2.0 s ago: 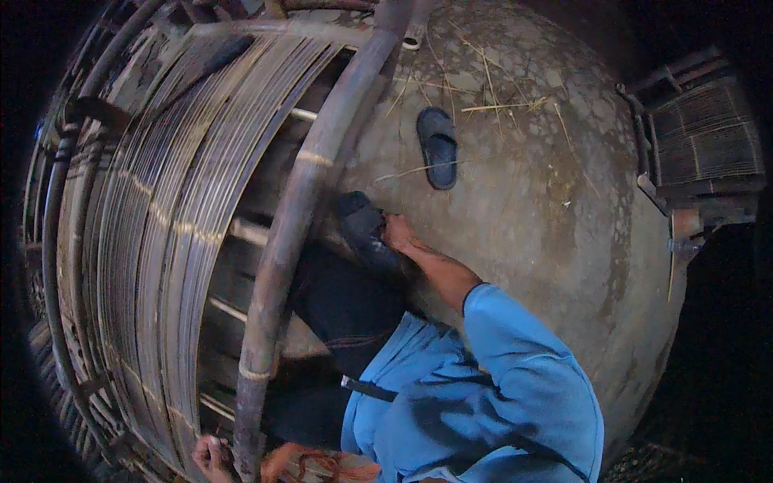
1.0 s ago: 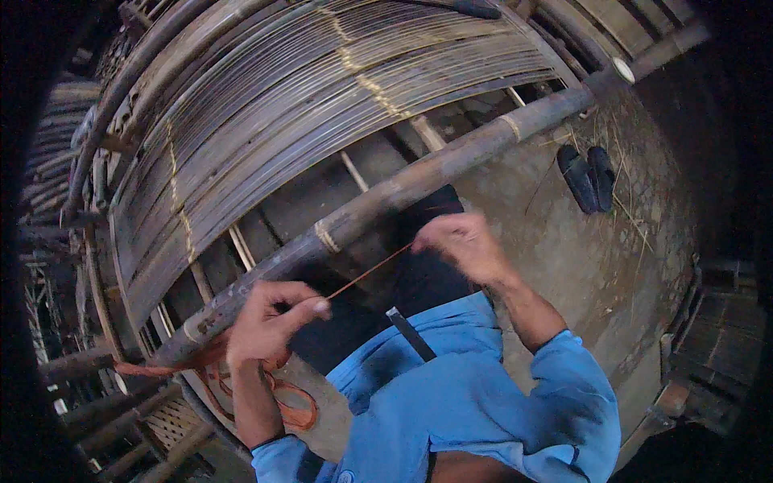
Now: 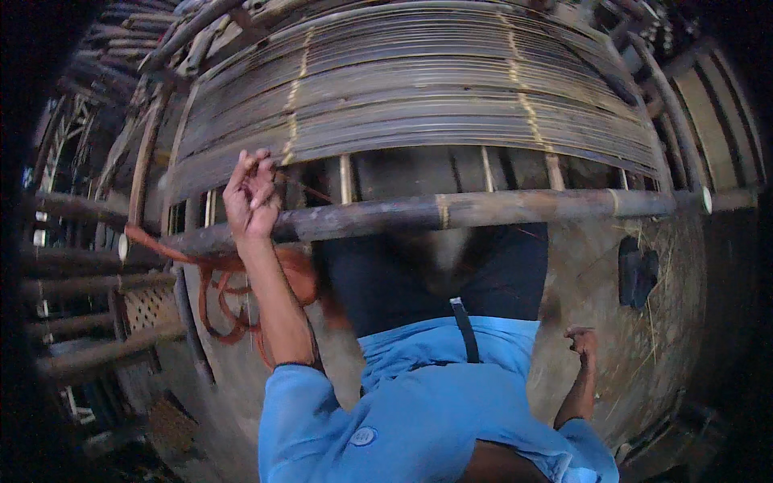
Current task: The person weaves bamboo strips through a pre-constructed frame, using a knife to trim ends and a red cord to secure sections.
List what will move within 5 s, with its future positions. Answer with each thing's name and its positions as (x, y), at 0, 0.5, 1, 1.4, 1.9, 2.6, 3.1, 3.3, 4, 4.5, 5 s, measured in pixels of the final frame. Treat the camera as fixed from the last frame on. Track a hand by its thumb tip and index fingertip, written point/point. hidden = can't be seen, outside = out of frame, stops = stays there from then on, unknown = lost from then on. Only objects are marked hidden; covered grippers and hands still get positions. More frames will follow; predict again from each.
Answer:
thin red cord strand: (316, 193) (543, 251) (506, 232) (464, 259) (480, 252) (483, 257) (483, 259) (484, 257) (468, 250) (452, 264) (443, 262)
left hand: (245, 160)/(251, 160) (534, 207)/(533, 219) (477, 224)/(473, 229) (460, 234)/(463, 235) (471, 246)/(471, 249) (478, 259)/(477, 262) (478, 265)/(475, 264) (477, 262)/(473, 258) (464, 247)/(468, 244) (444, 265)/(447, 243) (439, 261)/(448, 247)
right hand: (569, 329)/(567, 335) (583, 252)/(590, 237) (512, 248)/(511, 245) (467, 270)/(470, 264) (482, 260)/(484, 241) (489, 248)/(494, 226) (492, 256)/(492, 237) (495, 258)/(495, 248) (474, 259)/(474, 251) (458, 271)/(460, 265) (446, 275)/(449, 266)

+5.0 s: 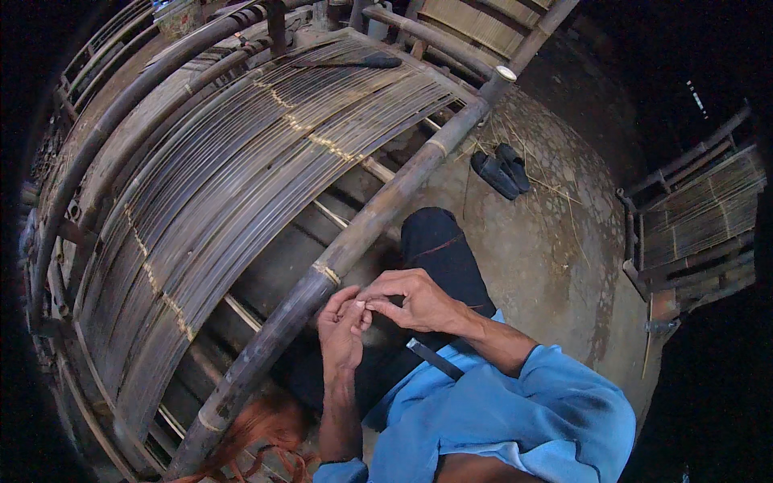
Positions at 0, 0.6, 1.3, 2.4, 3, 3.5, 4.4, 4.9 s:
thin red cord strand: (362, 301) (386, 245) (430, 182) (439, 134) stops
left hand: (359, 303)/(356, 288) (382, 253)/(383, 251) (421, 191)/(418, 192) (421, 140)/(423, 147) (437, 134)/(435, 137) stops
right hand: (372, 306)/(369, 299) (396, 240)/(393, 233) (442, 174)/(440, 173) (453, 121)/(446, 128) (451, 141)/(454, 133) (445, 147)/(443, 138) (444, 134)/(440, 140) (447, 136)/(442, 139)

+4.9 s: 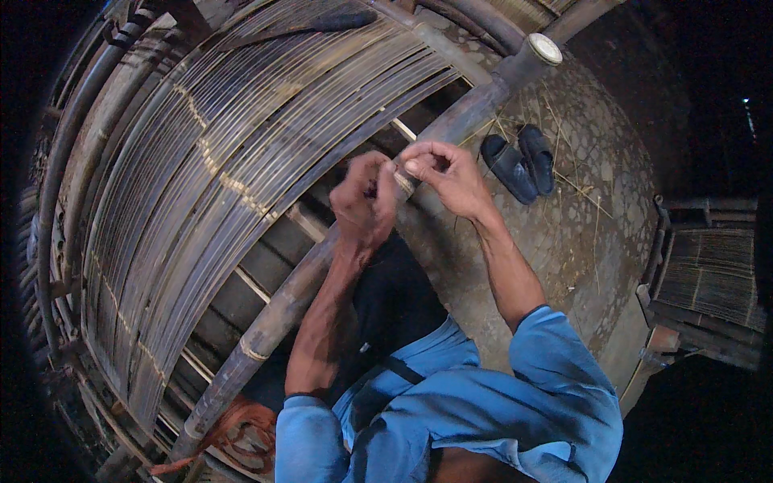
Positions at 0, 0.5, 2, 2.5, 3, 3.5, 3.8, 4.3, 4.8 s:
thin red cord strand: (399, 167) (395, 178) (401, 159) (400, 119) (429, 80) (384, 124) (404, 133) stops
left hand: (388, 166)/(385, 157) (391, 160)/(401, 165) (389, 165)/(384, 162) (377, 91)/(387, 120) (371, 75)/(373, 107) (374, 111)/(369, 135) (394, 133)/(386, 149) (413, 141)/(409, 138) (409, 147)/(403, 137)
right hand: (409, 163)/(405, 161) (400, 192)/(398, 174) (416, 154)/(423, 155) (416, 122)/(424, 115) (428, 76)/(426, 87) (437, 122)/(402, 125) (449, 118)/(434, 106) (449, 116)/(440, 103) (431, 126)/(410, 123)

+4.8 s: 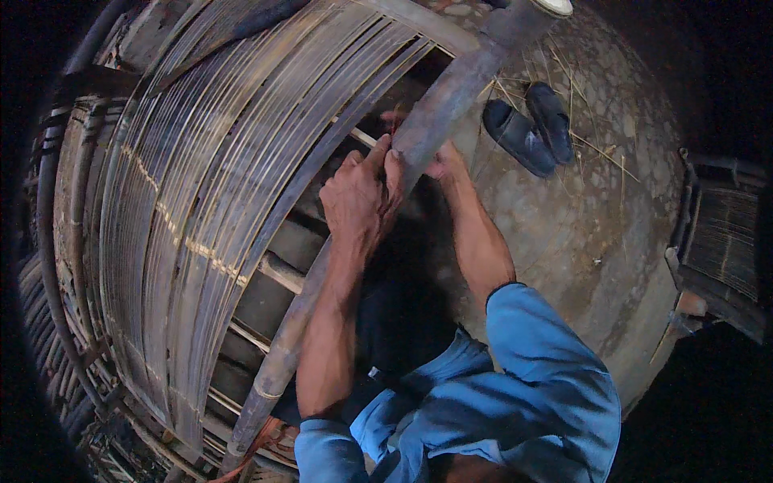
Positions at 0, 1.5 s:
thin red cord strand: (394, 128) (412, 114)
left hand: (391, 156)/(383, 139) (399, 111)/(398, 108)
right hand: (422, 109)/(396, 108) (432, 125)/(428, 111)

